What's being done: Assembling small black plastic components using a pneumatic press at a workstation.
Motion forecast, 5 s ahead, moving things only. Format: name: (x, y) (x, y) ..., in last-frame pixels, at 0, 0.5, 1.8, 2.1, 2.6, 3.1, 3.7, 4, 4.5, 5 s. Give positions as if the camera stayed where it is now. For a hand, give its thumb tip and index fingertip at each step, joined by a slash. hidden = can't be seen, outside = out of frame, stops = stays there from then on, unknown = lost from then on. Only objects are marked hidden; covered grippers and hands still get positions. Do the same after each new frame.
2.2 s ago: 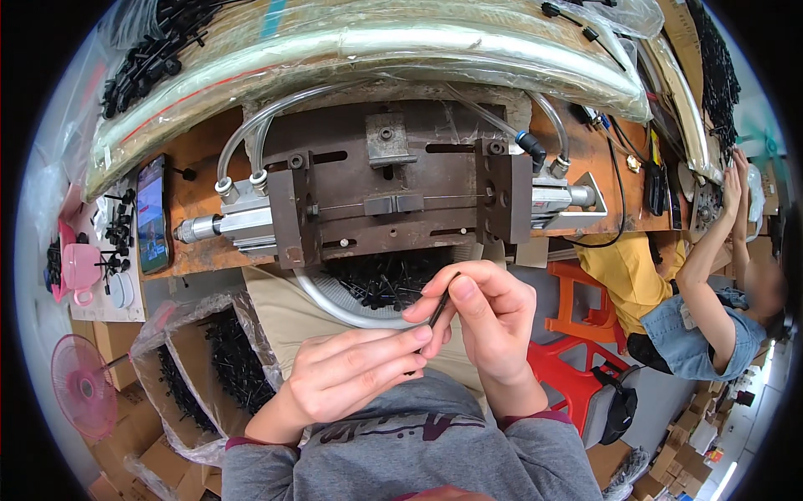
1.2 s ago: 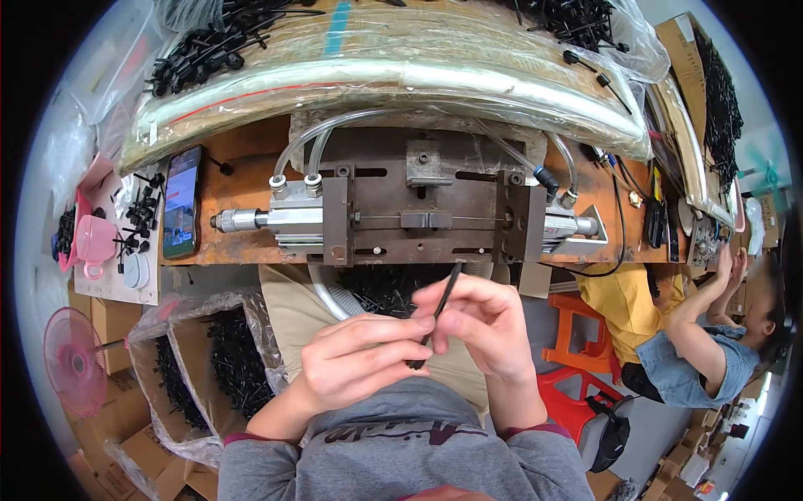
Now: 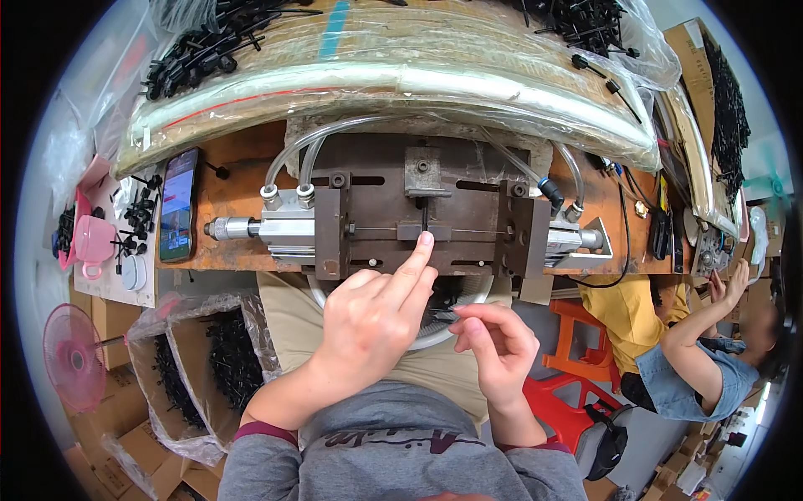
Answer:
clump of black plastic stems: hidden hidden hidden outside outside (404, 4) (405, 24) (442, 22) (455, 30) (434, 13)
left hand: (420, 295)/(425, 272) (417, 292)/(419, 273) (391, 350)/(396, 312) (385, 352)/(395, 315) (397, 359)/(407, 332) (399, 357)/(412, 337) (398, 351)/(407, 325) (391, 354)/(398, 325) (386, 345)/(392, 317) (383, 345)/(390, 320)
right hand: (465, 321)/(460, 308) (485, 328)/(483, 313) outside outside outside (471, 12)/outside (479, 65)/(484, 21) (517, 68)/(532, 42) (518, 67)/(535, 50) (511, 47)/(511, 26)

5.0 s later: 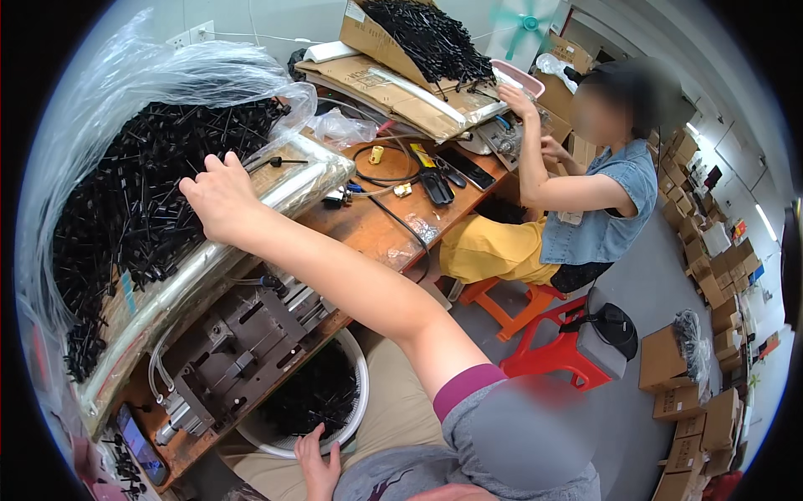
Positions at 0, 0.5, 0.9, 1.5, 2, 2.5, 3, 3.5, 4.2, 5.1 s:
black plastic stem with cap: hidden hidden hidden hidden hidden (242, 359) (242, 360) (252, 373) hidden hidden
black plastic stem with cap: hidden hidden hidden (262, 126) (288, 378) (313, 366) (310, 377) (294, 377) (246, 354) hidden
left hand: (337, 447)/(323, 428) (339, 446)/(325, 427) (339, 443)/(325, 422) (320, 428)/(297, 406) (281, 394)/(257, 381) (284, 401)/(270, 388) (282, 399)/(268, 387) (312, 421)/(295, 405) (282, 399)/(269, 387) (313, 430)/(292, 413)
right hand: (210, 211)/(199, 199) (207, 216)/(207, 212) (224, 194)/(218, 177) (238, 135)/(239, 131) (275, 388)/(255, 372) (302, 377)/(296, 375) (298, 395)/(323, 389) (291, 393)/(302, 395) (203, 225)/(183, 202) (215, 153)/(223, 157)

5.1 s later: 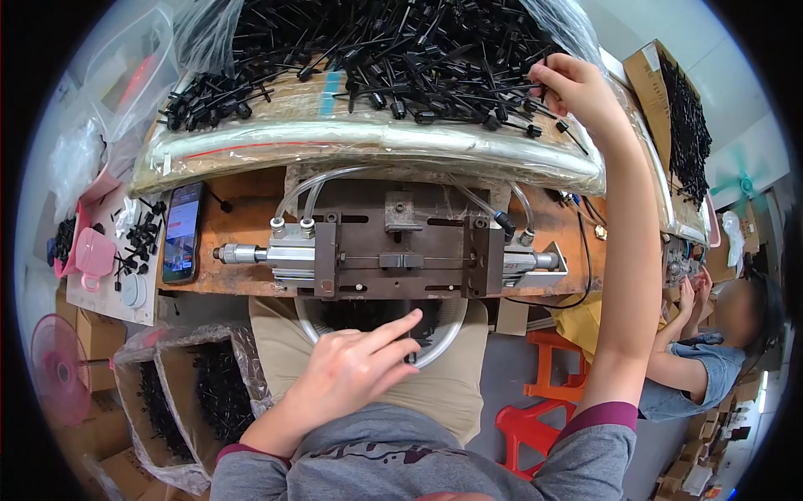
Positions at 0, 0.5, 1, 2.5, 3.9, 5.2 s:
black plastic stem with cap: hidden (421, 327) (400, 256) hidden hidden hidden
black plastic stem with cap: (543, 78) (422, 240) (505, 275) (400, 252) hidden hidden
black plastic stem with cap: hidden hidden hidden hidden (436, 258) (399, 260)
bunch of black plastic stems: hidden hidden hidden hidden (530, 58) (533, 148)
left hand: (410, 368)/(408, 342) (421, 346)/(420, 306) (397, 318)/(400, 299) (403, 393)/(407, 355) (410, 347)/(415, 317) (401, 320)/(397, 303)
right hand: (530, 68)/(528, 76) (433, 277)/(428, 245) (495, 287)/(523, 261) (403, 315)/(401, 296) (510, 60)/(505, 52) (562, 138)/(541, 121)

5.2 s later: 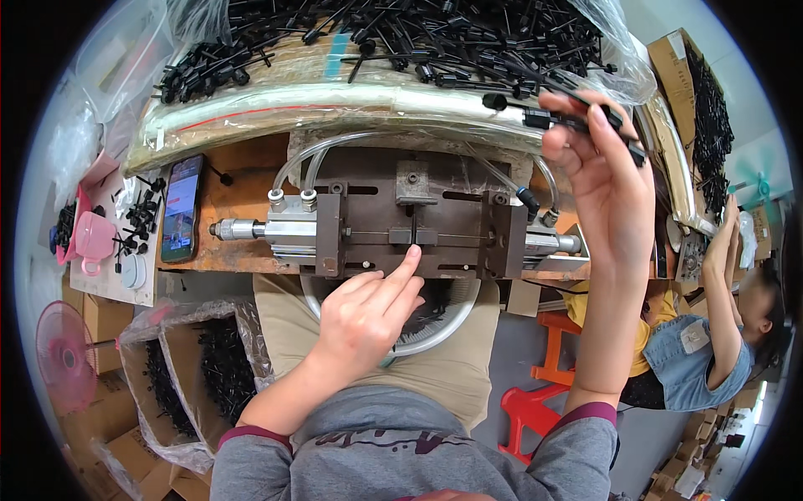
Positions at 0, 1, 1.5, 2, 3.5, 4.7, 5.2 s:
bunch of black plastic stems: (571, 121) (535, 270) (532, 303) (478, 312) (482, 302) hidden hidden
black plastic stem with cap: hidden (413, 315) (415, 235) (414, 247) hidden hidden hidden
black plastic stem with cap: hidden hidden hidden hidden (465, 297) (414, 255) hidden
black plastic stem with cap: hidden hidden hidden hidden (494, 305) (435, 264) (414, 232)
left hand: (413, 300)/(410, 282) (407, 359)/(407, 323) (411, 299)/(413, 276) (425, 315)/(429, 290) (423, 363)/(446, 338) (400, 330)/(407, 306) (403, 389)/(403, 353)
right hand: (604, 114)/(580, 92) (556, 265)/(535, 247) (521, 305)/(536, 291) (463, 322)/(468, 301) (449, 313)/(462, 300) (429, 319)/(435, 301) (412, 294)/(416, 282)

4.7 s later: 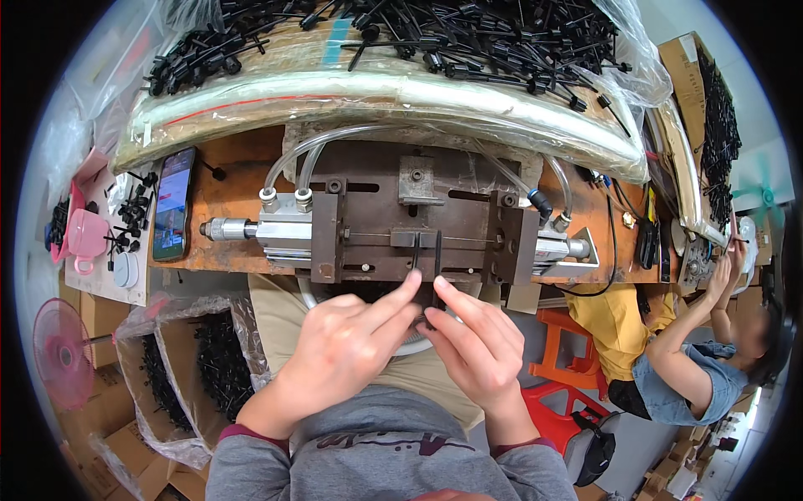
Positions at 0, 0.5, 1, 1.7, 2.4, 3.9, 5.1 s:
black plastic stem with cap: (438, 269) (415, 233) (419, 236) hidden hidden hidden hidden
bunch of black plastic stems: hidden hidden hidden hidden (525, 7) (555, 92) (544, 260)
left hand: (400, 337)/(407, 312) (402, 396)/(403, 360) (405, 388)/(403, 361) (401, 385)/(401, 367) (405, 387)/(400, 365) (457, 125)/(484, 73) (404, 310)/(411, 289)
right hand: (431, 326)/(438, 310) (413, 299)/(417, 287) (426, 294)/(434, 272) (478, 52)/(485, 10) (501, 25)/(505, 8) (550, 70)/(538, 70) (573, 256)/(567, 238)

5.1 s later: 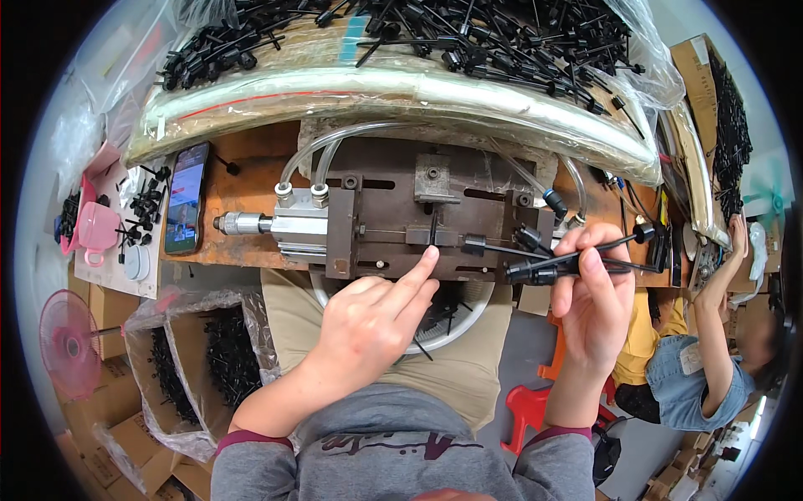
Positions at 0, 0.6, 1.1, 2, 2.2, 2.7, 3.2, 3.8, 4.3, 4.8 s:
bunch of black plastic stems: (558, 259) (553, 282) (533, 292) (556, 299) (547, 303) (550, 294) (541, 302) (543, 289) (541, 292) (540, 313)
black plastic stem with cap: hidden hidden (442, 285) (433, 229) (429, 252) hidden hidden hidden hidden hidden
black plastic stem with cap: hidden hidden hidden (489, 304) (478, 334) (434, 240) (434, 232) hidden hidden hidden
black plastic stem with cap: hidden hidden hidden hidden hidden hidden hidden (441, 337) (433, 230) (430, 247)
left hand: (417, 308)/(425, 286) (420, 309)/(428, 282) (421, 345)/(429, 317) (422, 306)/(432, 280) (452, 367)/(466, 329) (419, 307)/(427, 285) (424, 301)/(429, 279) (429, 389)/(434, 353) (427, 300)/(430, 280) (452, 340)/(458, 279)
right hand: (587, 255)/(581, 238) (553, 272)/(543, 259) (527, 288)/(517, 270) (570, 292)/(560, 276) (554, 297)/(542, 287) (558, 291)/(553, 276) (551, 300)/(545, 287) (559, 288)/(554, 275) (558, 295)/(555, 283) (554, 312)/(544, 300)

